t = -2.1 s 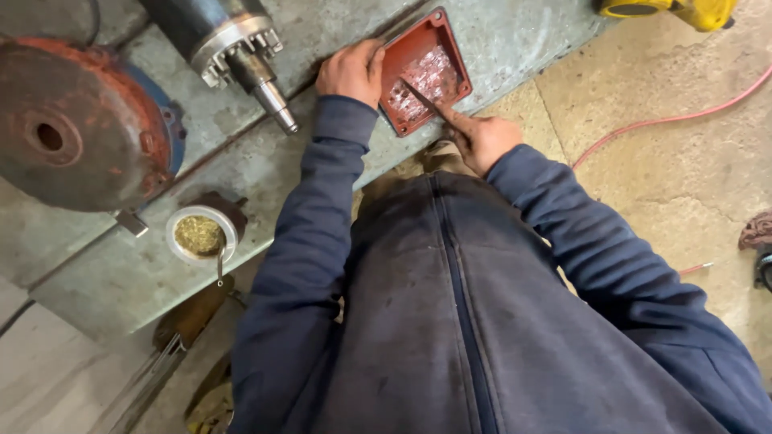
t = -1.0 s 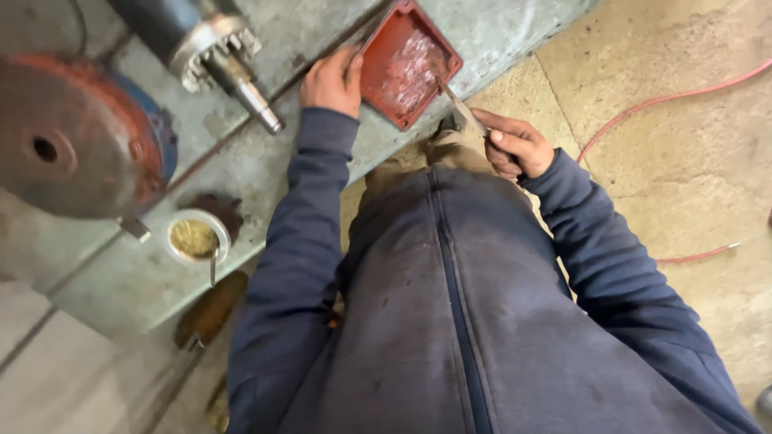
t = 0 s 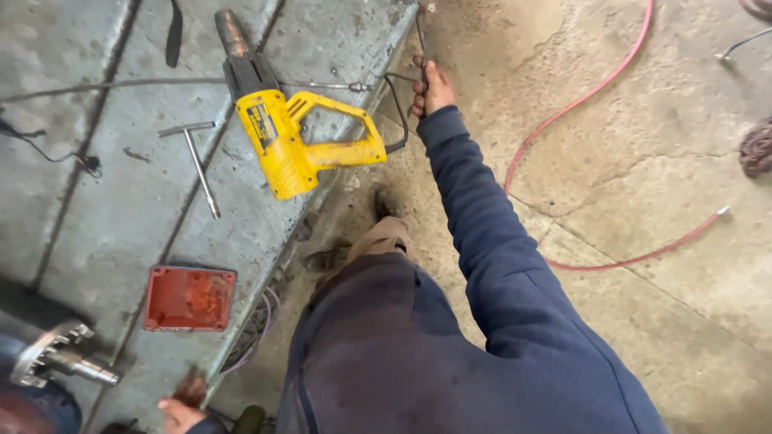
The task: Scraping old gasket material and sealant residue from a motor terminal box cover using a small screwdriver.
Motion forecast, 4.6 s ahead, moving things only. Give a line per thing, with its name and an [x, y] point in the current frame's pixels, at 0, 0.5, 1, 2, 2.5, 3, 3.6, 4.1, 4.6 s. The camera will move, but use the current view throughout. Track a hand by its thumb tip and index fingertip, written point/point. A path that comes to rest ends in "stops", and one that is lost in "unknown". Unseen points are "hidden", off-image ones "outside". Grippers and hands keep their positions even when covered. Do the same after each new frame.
thin metal scraping blade with dark handle: [423, 63] [417, 80] [437, 64] [450, 125] [243, 302] [217, 303] [219, 281] [222, 293] [214, 300]
left hand: [154, 396]/[186, 379] [175, 370]/[197, 358] [194, 372]/[208, 360] [209, 363]/[218, 355] [200, 360]/[204, 350] [154, 322]/[156, 306] stops
right hand: [433, 60]/[416, 57] [422, 83]/[414, 81] [436, 80]/[440, 62] [453, 137]/[442, 127] [261, 308]/[237, 293] [240, 312]/[212, 300] [240, 291]/[215, 274] [245, 305]/[209, 283] [236, 310]/[199, 288]

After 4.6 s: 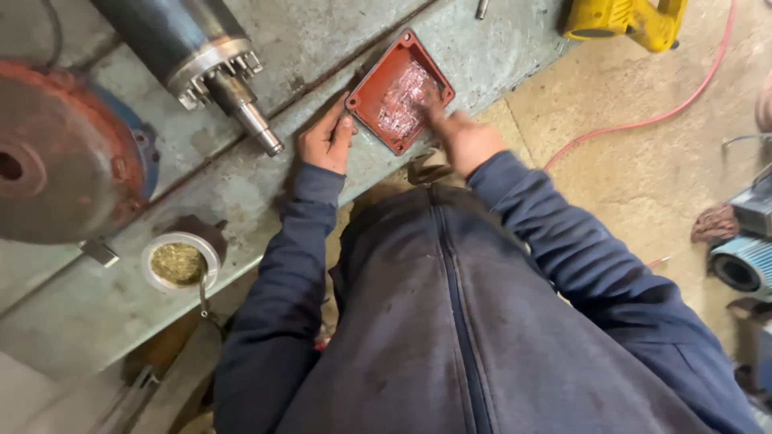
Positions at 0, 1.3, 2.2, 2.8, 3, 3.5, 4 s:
thin metal scraping blade with dark handle: [434, 117] [447, 92] [454, 92] [446, 88] [441, 96] [448, 85] [448, 85]
right hand: [450, 139]/[431, 93] [459, 110]/[458, 98] [470, 117]/[468, 105] [452, 111]/[456, 99] [442, 108]/[447, 101] [456, 104]/[458, 95] [460, 100]/[462, 91]

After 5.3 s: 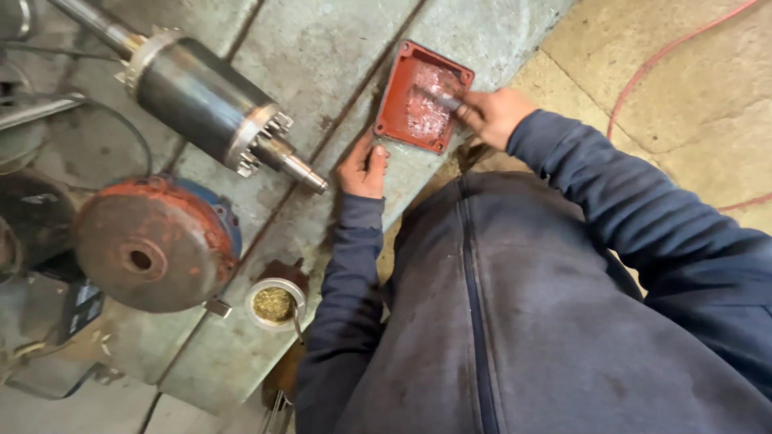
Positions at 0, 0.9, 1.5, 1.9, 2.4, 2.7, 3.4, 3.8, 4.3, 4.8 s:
thin metal scraping blade with dark handle: [451, 104] [476, 119] [467, 111] [461, 138] [467, 105] [455, 128] [450, 128] [465, 139] [604, 57] outside
left hand: [379, 148]/[373, 126] [382, 151]/[376, 128] [384, 150]/[377, 126] [386, 150]/[378, 127] [383, 150]/[376, 126] [386, 151]/[377, 127] [390, 151]/[377, 127] [387, 150]/[374, 124] [345, 171]/[358, 174] [417, 213]/[422, 217]
right hand: [461, 112]/[456, 100] [485, 126]/[497, 128] [473, 117]/[485, 121] [466, 144]/[477, 145] [469, 111]/[486, 117] [461, 136]/[473, 139] [453, 135]/[472, 137] [471, 140]/[493, 163] [616, 79]/[588, 84] outside

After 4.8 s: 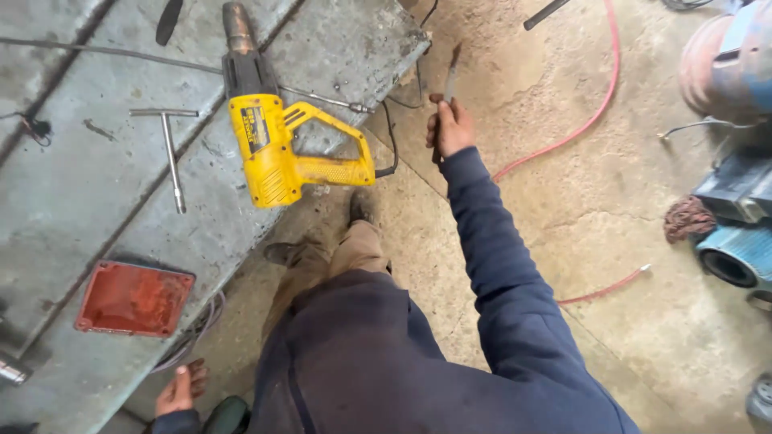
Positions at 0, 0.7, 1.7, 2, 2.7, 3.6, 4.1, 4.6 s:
thin metal scraping blade with dark handle: [448, 96] [430, 117] [413, 94] [421, 80] [418, 99] [423, 84] [428, 65] [331, 155]
left hand: [182, 362]/[200, 358] [216, 334]/[220, 330] [242, 339]/[244, 328] [255, 334]/[257, 324] [255, 328]/[257, 318] [258, 338]/[261, 330] [249, 339]/[249, 329] [225, 339]/[227, 331]
right hand: [443, 101]/[431, 98] [430, 128]/[426, 133] [410, 111]/[418, 102] [425, 76]/[435, 62] [423, 104]/[419, 110] [417, 95]/[420, 77] [422, 75]/[425, 56] [418, 113]/[427, 82]

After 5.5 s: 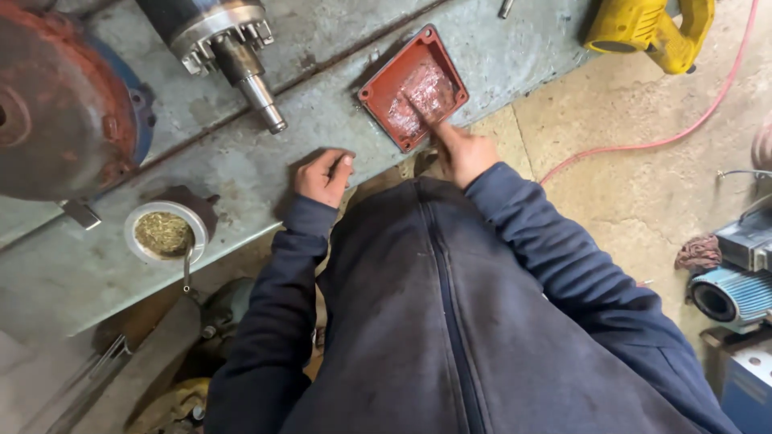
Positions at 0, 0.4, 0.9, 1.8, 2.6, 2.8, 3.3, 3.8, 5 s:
thin metal scraping blade with dark handle: [427, 121] [411, 135] [445, 112] [413, 140] [410, 137] [453, 122] [463, 139] [454, 142] [440, 147]
left hand: [346, 157]/[350, 155] [339, 104]/[341, 81] [358, 111]/[355, 80] [357, 112]/[355, 81] [357, 110]/[356, 80] [358, 113]/[357, 84] [365, 119]/[357, 86] stops
right hand: [443, 149]/[431, 115] [425, 155]/[415, 133] [458, 132]/[447, 110] [429, 161]/[414, 133] [428, 160]/[412, 129] [463, 143]/[454, 115] [478, 162]/[465, 132] [473, 162]/[455, 133] [477, 159]/[440, 143]

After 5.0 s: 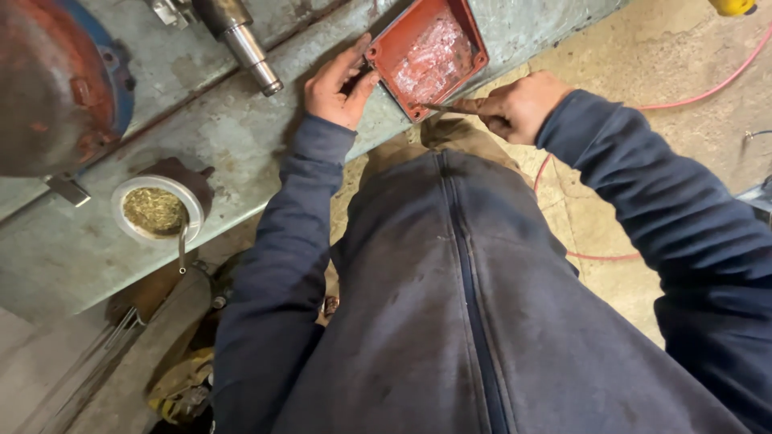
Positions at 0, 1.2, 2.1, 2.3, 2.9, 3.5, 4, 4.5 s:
red square terminal box cover: [426, 52] [426, 33] [426, 31] [426, 31] [426, 32] [428, 31] [429, 41] [410, 63]
thin metal scraping blade with dark handle: [454, 108] [449, 88] [448, 76] [449, 86] [451, 87] [446, 82] [481, 96] [596, 68]
left hand: [374, 74]/[360, 36] [382, 73]/[365, 60] [382, 77]/[367, 66] [384, 75]/[369, 66] [383, 76]/[371, 67] [384, 76]/[370, 68] [387, 81]/[373, 71] [330, 99]/[347, 91]
right hand: [495, 121]/[454, 104] [481, 78]/[449, 85] [478, 72]/[440, 74] [481, 76]/[443, 84] [482, 80]/[448, 86] [473, 76]/[437, 80] [499, 106]/[476, 85] [592, 89]/[589, 73]

